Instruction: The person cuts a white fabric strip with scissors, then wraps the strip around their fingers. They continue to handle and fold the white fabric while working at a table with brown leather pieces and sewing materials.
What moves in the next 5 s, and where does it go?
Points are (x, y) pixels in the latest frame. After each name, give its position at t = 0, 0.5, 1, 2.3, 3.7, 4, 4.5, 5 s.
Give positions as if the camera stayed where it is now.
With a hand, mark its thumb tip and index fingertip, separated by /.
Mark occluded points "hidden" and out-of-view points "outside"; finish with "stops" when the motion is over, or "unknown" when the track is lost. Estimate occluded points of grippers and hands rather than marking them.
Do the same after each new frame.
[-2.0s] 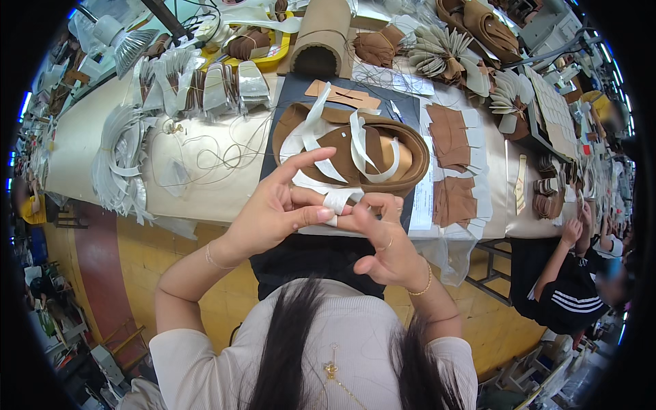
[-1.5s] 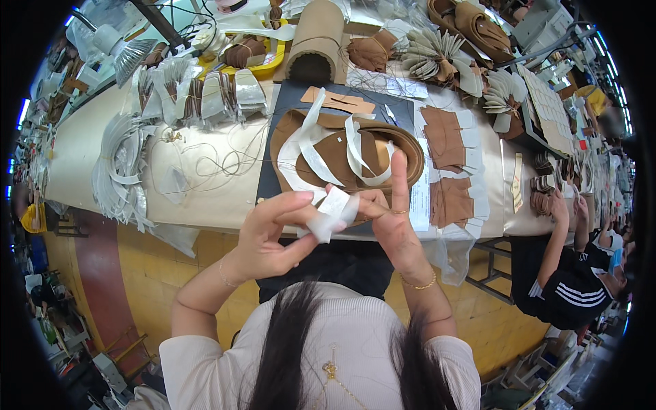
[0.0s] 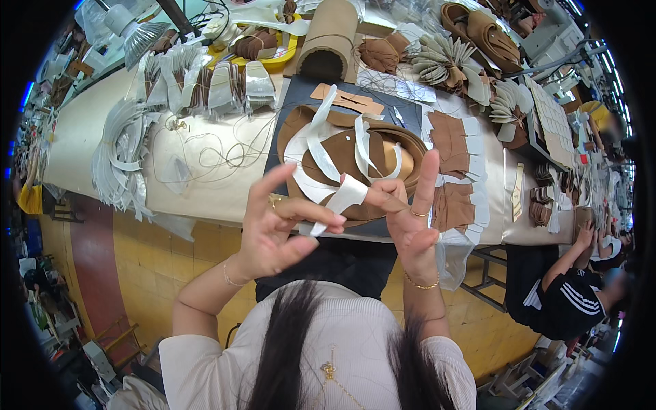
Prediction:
white fabric tape strip: (346, 195) (344, 201) (341, 213) (426, 188) (446, 137) (436, 132) (423, 132) (429, 140)
white fabric tape strip: (364, 149) (364, 149) (364, 149) (366, 146) (375, 182) (373, 176) (360, 189) (360, 183)
left hand: (321, 231)/(297, 160) (320, 211)/(334, 180) (336, 218)/(341, 209) (365, 125)/(364, 113) (353, 178)/(380, 145) (347, 183)/(377, 148) (356, 187)/(376, 171) (353, 178)/(367, 172)
right hand: (437, 246)/(418, 150) (422, 256)/(385, 164) (356, 297)/(330, 267) (449, 227)/(457, 168) (376, 178)/(389, 167) (379, 173)/(388, 162) (375, 194)/(379, 182) (370, 193)/(373, 181)

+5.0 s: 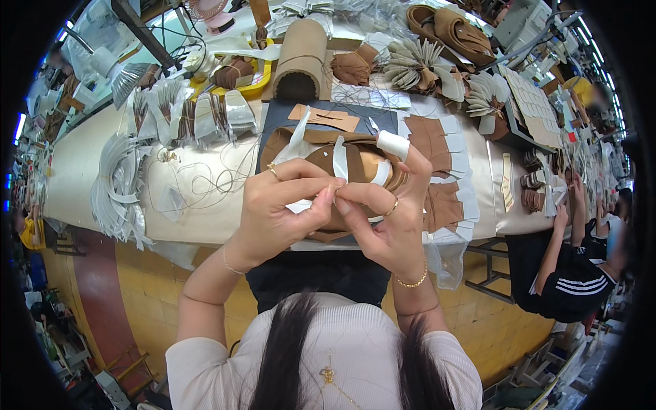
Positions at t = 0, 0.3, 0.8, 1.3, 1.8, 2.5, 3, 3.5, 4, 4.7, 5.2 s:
white fabric tape strip: (393, 145) (394, 145) (401, 157) (456, 260) (453, 247) (443, 219) (456, 219) (470, 220) (415, 186) (421, 187) (402, 210)
white fabric tape strip: (330, 195) (335, 187) (343, 192) (192, 152) (211, 211) (370, 241) (369, 237) (391, 254) (367, 241) (368, 228) (364, 251)
left hand: (324, 191)/(337, 183) (330, 190)/(344, 183) (316, 183)/(329, 177) (110, 157)/(118, 147) (154, 167)/(157, 133) (341, 236)/(354, 219) (342, 225)/(352, 213) (380, 246)/(394, 229) (363, 243)/(376, 224) (359, 240)/(366, 227) (360, 245)/(366, 242)
right hand: (343, 203)/(343, 191) (343, 203)/(351, 192) (348, 203)/(353, 198) (444, 260)/(442, 263) (438, 272)/(441, 276) (467, 230)/(450, 216) (445, 271)/(453, 269) (492, 252)/(482, 218) (464, 231)/(432, 174) (472, 245)/(436, 180) (439, 277)/(423, 207)

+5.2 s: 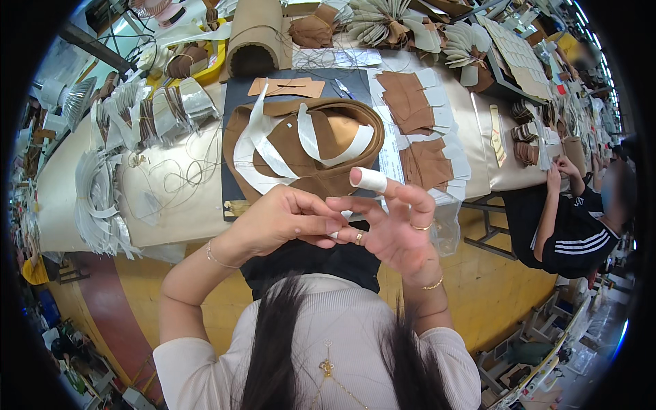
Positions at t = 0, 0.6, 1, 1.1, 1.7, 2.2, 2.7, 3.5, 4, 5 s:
white fabric tape strip: (372, 180) (393, 143) (391, 138) (393, 135) (427, 112) (393, 138) (424, 111) (384, 157) (349, 185) (411, 119)
white fabric tape strip: (335, 234) (348, 201) (347, 202) (351, 206) (342, 211) (322, 207) (342, 219) (339, 202) (315, 238) (346, 202)
left hand: (337, 223)/(344, 217) (332, 220)/(335, 186) (332, 228)/(336, 190) (335, 236)/(343, 203) (318, 240)/(322, 194) (316, 212)/(328, 184) (333, 267)/(335, 214) (339, 185)/(348, 174) (350, 227)/(363, 230) (333, 249)/(299, 170)
right hand: (425, 258)/(397, 174) (441, 191)/(424, 140) (436, 171)/(421, 131) (440, 170)/(425, 129) (471, 165)/(458, 116) (443, 199)/(433, 134) (468, 172)/(459, 117) (455, 187)/(432, 128) (451, 236)/(419, 152) (471, 169)/(461, 113)

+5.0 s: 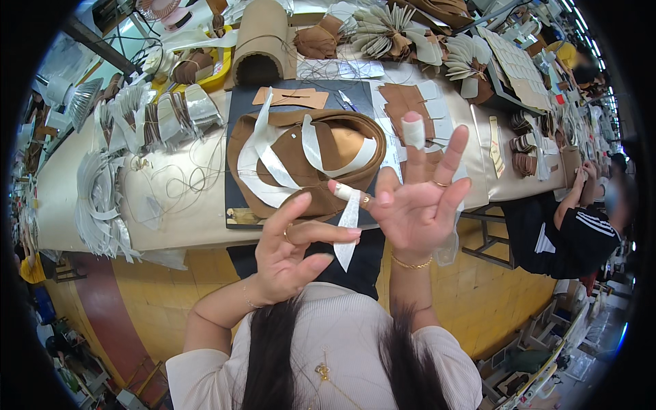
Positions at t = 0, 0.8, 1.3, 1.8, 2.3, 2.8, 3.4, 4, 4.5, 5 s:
white fabric tape strip: (413, 133) (365, 255) (383, 223) (402, 187) (410, 146) (291, 242) (338, 265) (387, 287) (387, 289) hidden
white fabric tape strip: (350, 213) (328, 203) (330, 194) (338, 188) (337, 194) (324, 182) (340, 201) (339, 207) (333, 211) (317, 226)
left hand: (336, 258)/(305, 181) (310, 197)/(327, 177) (331, 163)/(352, 158) (347, 207)/(351, 159) (352, 212)/(349, 221) (354, 135)/(350, 160) (332, 238)/(333, 238) (331, 227)/(333, 218) (326, 230)/(331, 221) (326, 203)/(352, 185)
right hand: (470, 182)/(461, 127) (449, 232)/(394, 216) (309, 296)/(311, 257) (488, 226)/(462, 171) (444, 265)/(468, 176) (343, 299)/(283, 254) (379, 320)/(331, 264) (504, 227)/(398, 297) (497, 219)/(397, 296) (460, 274)/(348, 311)

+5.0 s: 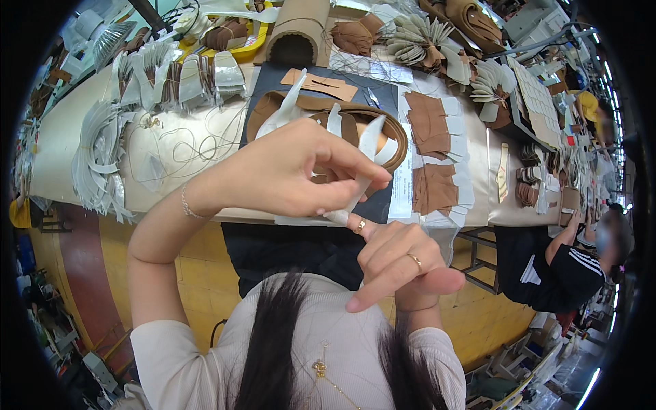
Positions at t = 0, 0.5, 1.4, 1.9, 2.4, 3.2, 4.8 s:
white fabric tape strip: hidden hidden hidden hidden hidden (404, 257) (412, 120)
white fabric tape strip: (343, 211) (370, 196) (349, 203) (355, 188) (350, 182) (329, 260) hidden
white fabric tape strip: (383, 155) (383, 155) (383, 155) (383, 155) (383, 155) (383, 155) (362, 150)
left hand: (353, 190)/(380, 178) (351, 232)/(380, 178) (341, 184)/(363, 177) (349, 193)/(365, 153) (309, 182)/(321, 182) (318, 283)/(343, 251) (347, 154)/(363, 139)
right hand: (477, 276)/(358, 302) (494, 255)/(380, 273) (489, 230)/(388, 288) (468, 239)/(362, 277) (377, 302)/(323, 256) (389, 180)/(420, 228) (363, 156)/(369, 143)

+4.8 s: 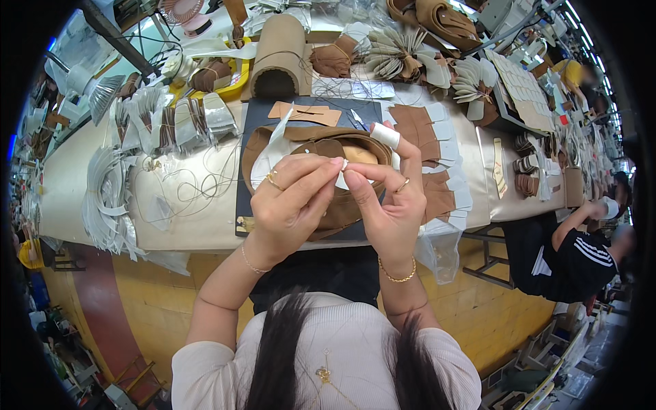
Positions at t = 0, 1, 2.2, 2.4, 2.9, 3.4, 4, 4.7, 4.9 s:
white fabric tape strip: (385, 135) (385, 134) hidden hidden (444, 206) (479, 241) (457, 230) (410, 209) hidden
white fabric tape strip: (341, 172) (316, 159) (256, 190) (293, 178) (350, 225) (332, 226) (329, 236) (372, 239) (357, 233)
left hand: (331, 177)/(340, 162) (277, 141)/(284, 147) (148, 113)/(154, 96) (219, 130)/(224, 106) (356, 211)/(360, 171) (343, 199)/(344, 163) (335, 204)/(333, 168) (373, 241)/(389, 214) (358, 240)/(372, 215)
right hand: (344, 177)/(349, 164) (340, 181)/(349, 181) (433, 260)/(435, 263) (437, 255)/(442, 260) (479, 224)/(447, 208) (470, 235)/(476, 241) (465, 226)/(466, 220) (419, 244)/(393, 229) (413, 229)/(350, 231)

